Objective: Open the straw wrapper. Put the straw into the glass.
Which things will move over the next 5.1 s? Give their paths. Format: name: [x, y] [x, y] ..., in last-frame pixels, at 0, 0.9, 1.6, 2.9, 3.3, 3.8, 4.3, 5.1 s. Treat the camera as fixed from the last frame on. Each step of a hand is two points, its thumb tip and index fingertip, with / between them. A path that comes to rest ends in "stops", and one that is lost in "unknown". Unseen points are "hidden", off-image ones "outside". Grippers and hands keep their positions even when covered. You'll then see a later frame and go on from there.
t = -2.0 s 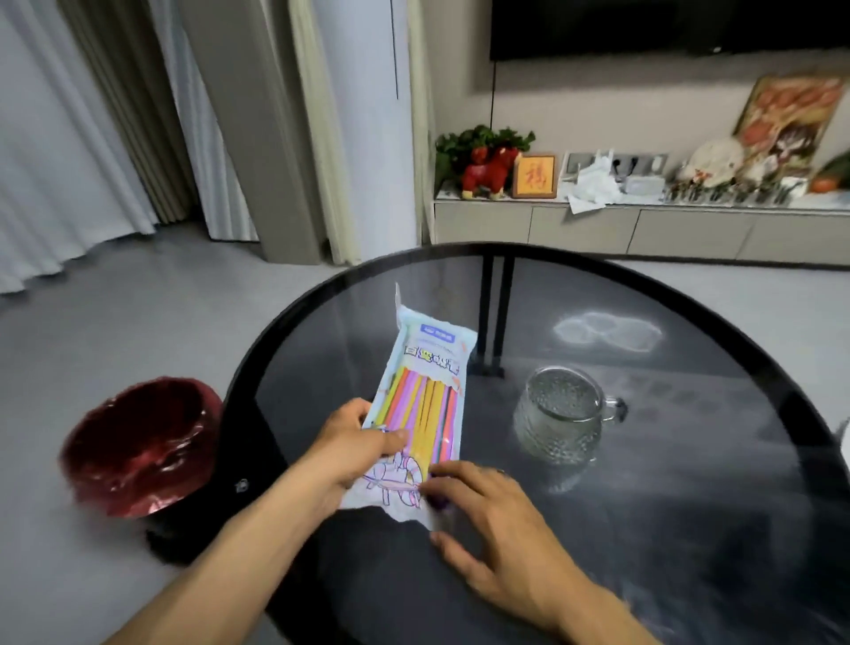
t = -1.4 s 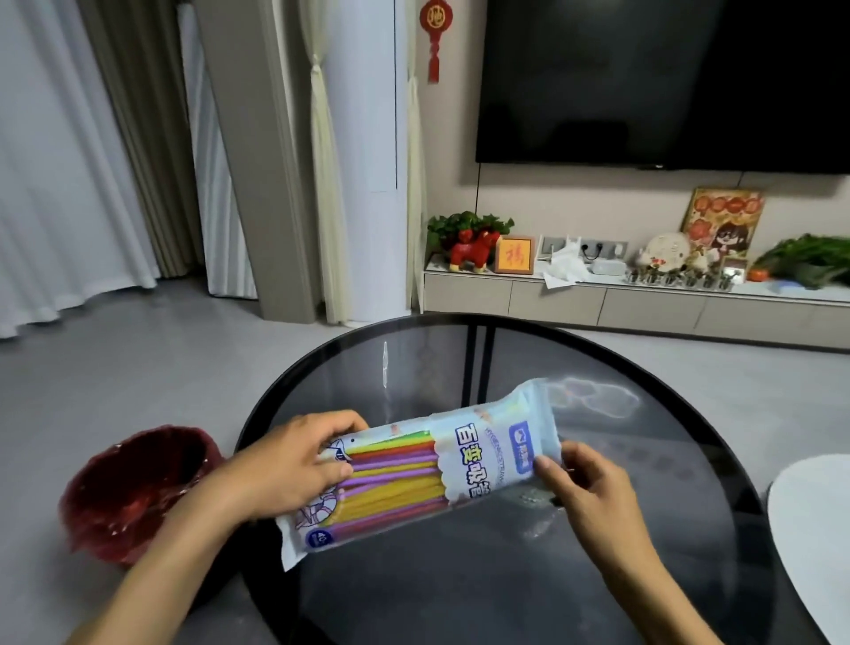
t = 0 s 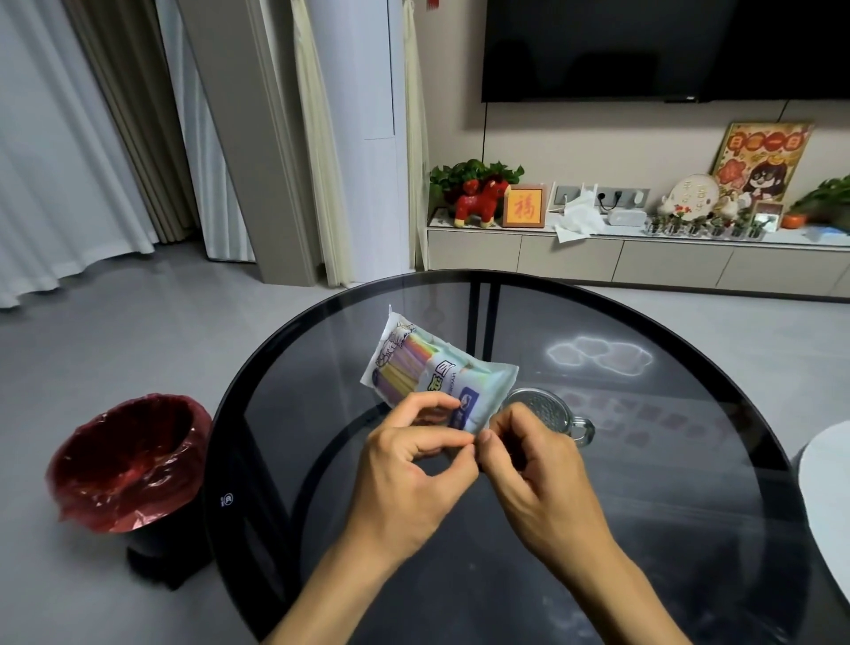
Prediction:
light blue straw package: [438, 375] [424, 395] [411, 423] [345, 401] [340, 416] [352, 411] stops
left hand: [477, 444]/[483, 434] [435, 465]/[432, 468] [432, 490]/[446, 403] [379, 425]/[324, 373] [416, 503]/[438, 451] [412, 506]/[429, 446] [422, 510]/[435, 443] [489, 496]/[522, 427]
right hand: [481, 432]/[501, 456] [459, 468]/[484, 494] [479, 452]/[469, 447] [483, 412]/[471, 396] [434, 507]/[443, 495] [447, 511]/[448, 519] [462, 562]/[464, 551] [610, 537]/[635, 575]

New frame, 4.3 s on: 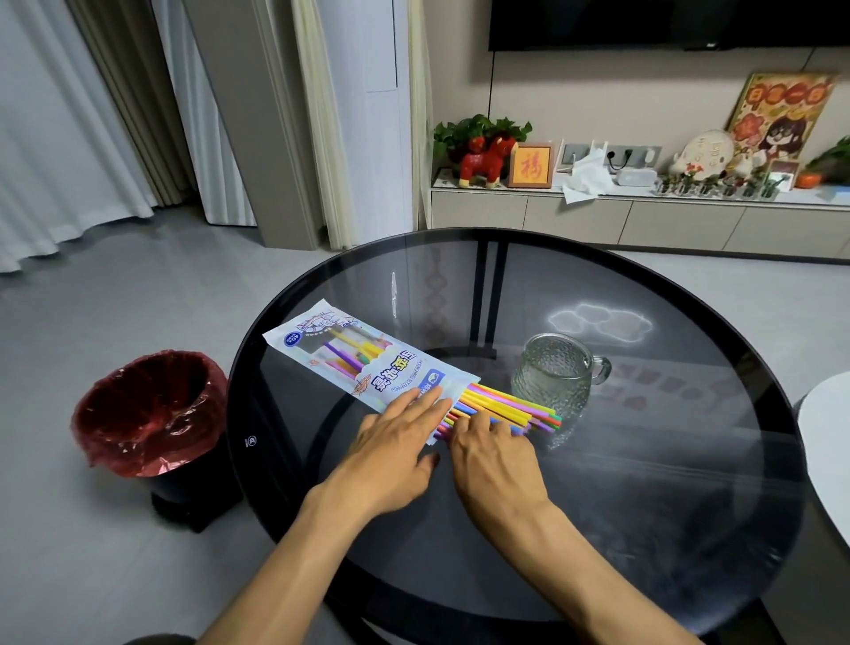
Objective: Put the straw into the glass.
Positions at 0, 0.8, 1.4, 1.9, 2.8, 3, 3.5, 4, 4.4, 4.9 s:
bunch of red, purple and yellow straws: hidden [567, 417] [513, 377] [590, 323] [664, 343] stops
bunch of green, dark purple and yellow straws: hidden [576, 502] [576, 502] [576, 502] [576, 502] [562, 482] [565, 471] [552, 474] [565, 465] [735, 467]
left hand: [438, 449]/[449, 387] [505, 430]/[538, 365] [506, 418]/[529, 431] [503, 405]/[515, 410] [470, 457]/[483, 433] [465, 465]/[486, 448] [458, 449]/[466, 433] [442, 423]/[437, 372] [440, 425]/[438, 375] [439, 432]/[443, 379]
right hand: [476, 495]/[479, 484] [623, 462]/[645, 495] [509, 389]/[483, 361] [560, 318]/[556, 310] [594, 428]/[605, 420] [564, 472]/[571, 456] [530, 480]/[554, 468] [514, 460]/[519, 454] [534, 444]/[525, 430] [695, 464]/[667, 464]

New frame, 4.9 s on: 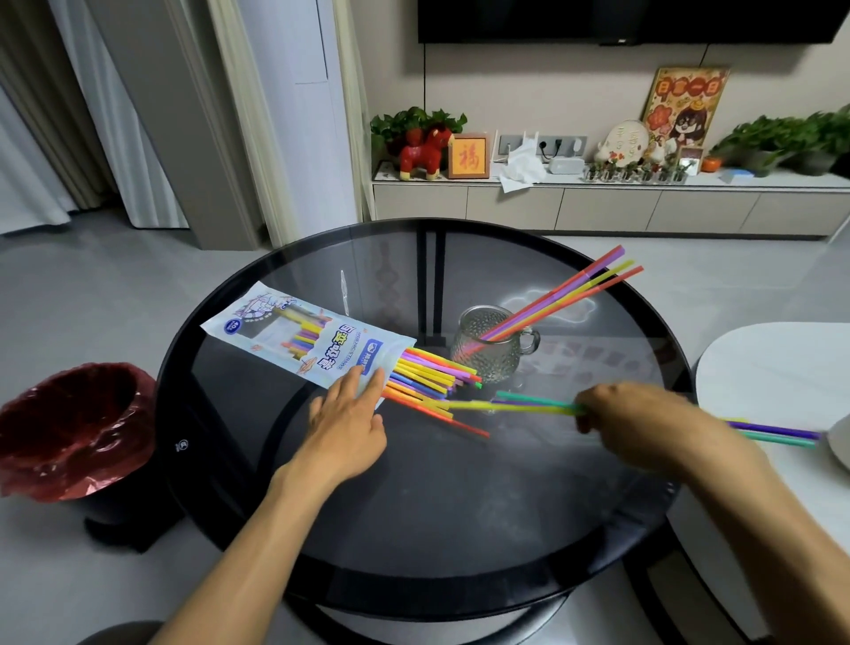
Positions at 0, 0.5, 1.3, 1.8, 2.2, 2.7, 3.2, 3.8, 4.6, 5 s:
bunch of green, dark purple and yellow straws: [624, 414] [507, 373] [481, 335] [575, 279] [546, 285] [539, 290] stops
bunch of orange, red and lilac straws: hidden hidden hidden hidden hidden hidden [439, 410] [488, 389] [411, 368] [471, 334]
left hand: [377, 416]/[379, 366] [383, 383]/[377, 316] [456, 439]/[474, 454] [433, 387]/[438, 362] [414, 394]/[410, 361] [413, 419]/[417, 377] [380, 433]/[402, 390] [390, 423]/[395, 361] [407, 372]/[418, 377] [450, 401]/[468, 399]
right hand: [600, 417]/[579, 421] [499, 383]/[491, 387] [471, 366]/[450, 359] [557, 286]/[552, 279] [532, 290]/[529, 301] [436, 411]/[453, 409] [436, 413]/[435, 410] [562, 400]/[558, 411] [530, 321]/[534, 256] [468, 345]/[450, 314]

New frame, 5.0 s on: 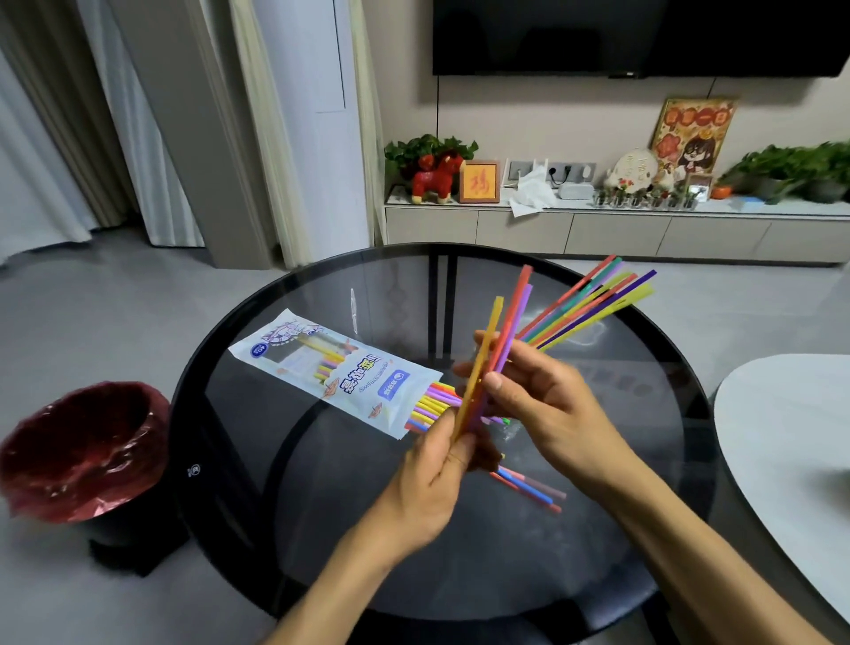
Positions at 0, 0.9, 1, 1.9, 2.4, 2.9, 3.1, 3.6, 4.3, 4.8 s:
light blue straw package: [335, 371] [335, 371] [335, 371] [333, 390] [335, 378] stops
bunch of orange, red and lilac straws: [487, 366] [619, 296] [626, 299] [568, 322] [568, 322] [568, 322] [568, 322] [568, 322] hidden hidden
bunch of blue, lilac and yellow straws: hidden hidden hidden hidden [491, 435] [503, 422] [520, 420] [523, 383] [430, 337] [487, 377]
left hand: [465, 433]/[483, 431] [433, 411]/[434, 384] [427, 414]/[430, 387] [438, 445]/[439, 399] [432, 447]/[432, 396] [432, 445]/[430, 396] [439, 455]/[434, 407] [418, 416]/[391, 369] [446, 378]/[463, 397] [468, 463]/[481, 475]
right hand: [486, 378]/[467, 346] [607, 291]/[599, 292] [618, 286]/[610, 290] [457, 440]/[456, 424] [468, 426]/[464, 414] [505, 425]/[499, 423] [555, 424]/[546, 427] [561, 395]/[548, 396] [477, 373]/[481, 311] [476, 408]/[461, 397]

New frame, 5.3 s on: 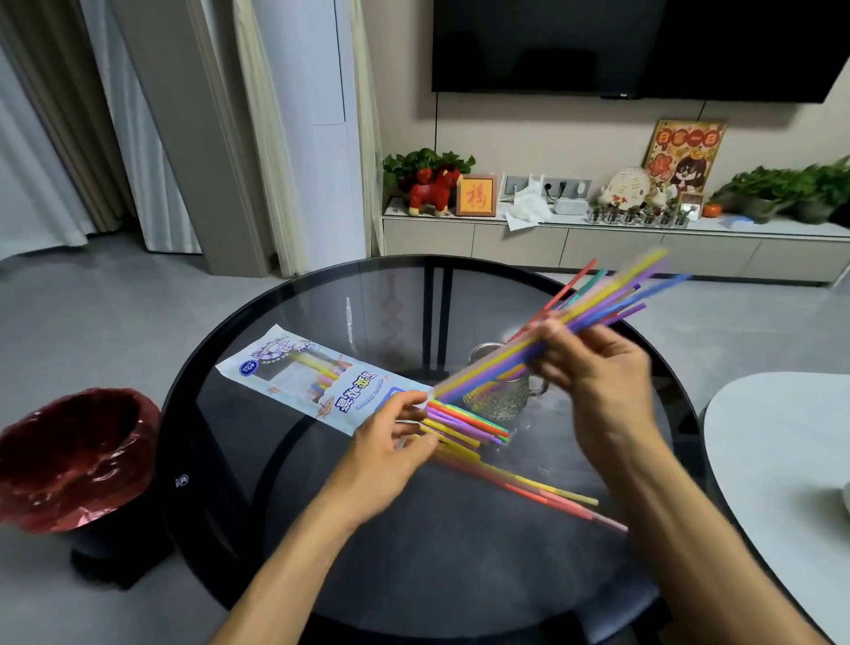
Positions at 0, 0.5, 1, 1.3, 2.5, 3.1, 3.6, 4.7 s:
light blue straw package: [323, 383] [323, 383] [323, 383] [316, 414] [315, 404] stops
bunch of yellow, orange and red straws: hidden hidden hidden [504, 478] [599, 404] [525, 406] [425, 436] [447, 341]
left hand: [430, 434]/[430, 400] [415, 427]/[413, 391] [428, 464]/[405, 406] [432, 473]/[417, 421] [425, 463]/[408, 411] [454, 441]/[459, 415] [416, 425]/[422, 420] [454, 404]/[469, 415]
right hand: [553, 327]/[551, 323] [542, 329]/[538, 333] [514, 464]/[530, 448] [442, 478]/[455, 447] [611, 413]/[594, 416] [528, 422]/[507, 406] [475, 412]/[447, 398] [456, 391]/[473, 325]

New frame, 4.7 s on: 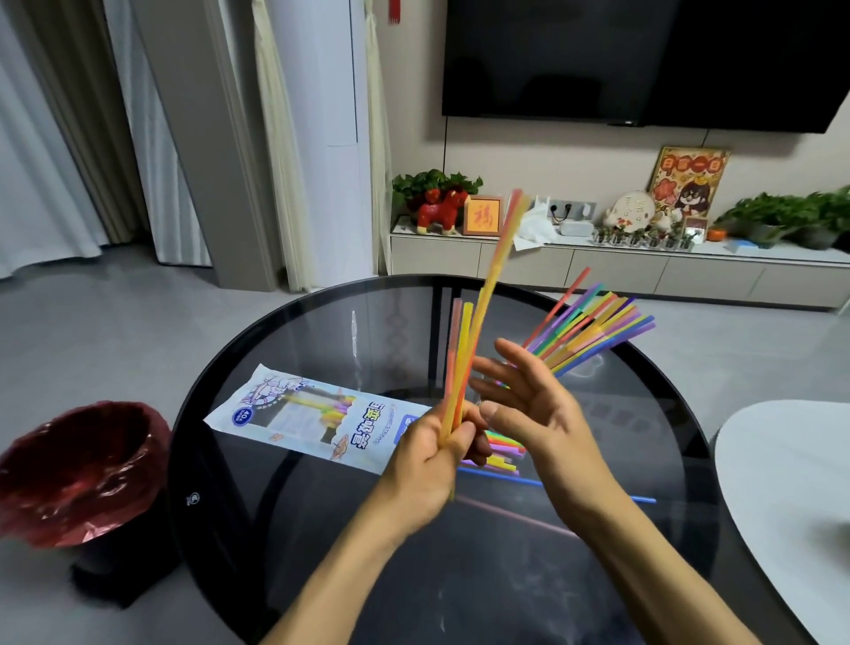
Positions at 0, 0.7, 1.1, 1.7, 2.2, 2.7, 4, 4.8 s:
bunch of yellow, orange and red straws: [462, 366] [468, 394] [468, 406] [635, 332] [561, 358] [576, 362] stops
bunch of yellow, lilac and blue straws: hidden hidden hidden hidden hidden hidden [455, 448] [475, 427]
left hand: [469, 429]/[484, 441] [476, 471]/[498, 459] [465, 492]/[484, 505] [416, 446]/[428, 426] [426, 479]/[430, 445] [423, 481]/[427, 446] [417, 484]/[417, 441] [417, 488]/[411, 441]
right hand: [473, 418]/[489, 352] [455, 416]/[446, 392] [456, 423]/[438, 409] [611, 319]/[603, 320] [540, 346]/[534, 357] [554, 450]/[568, 455] [474, 486]/[475, 471] [535, 444]/[529, 438]

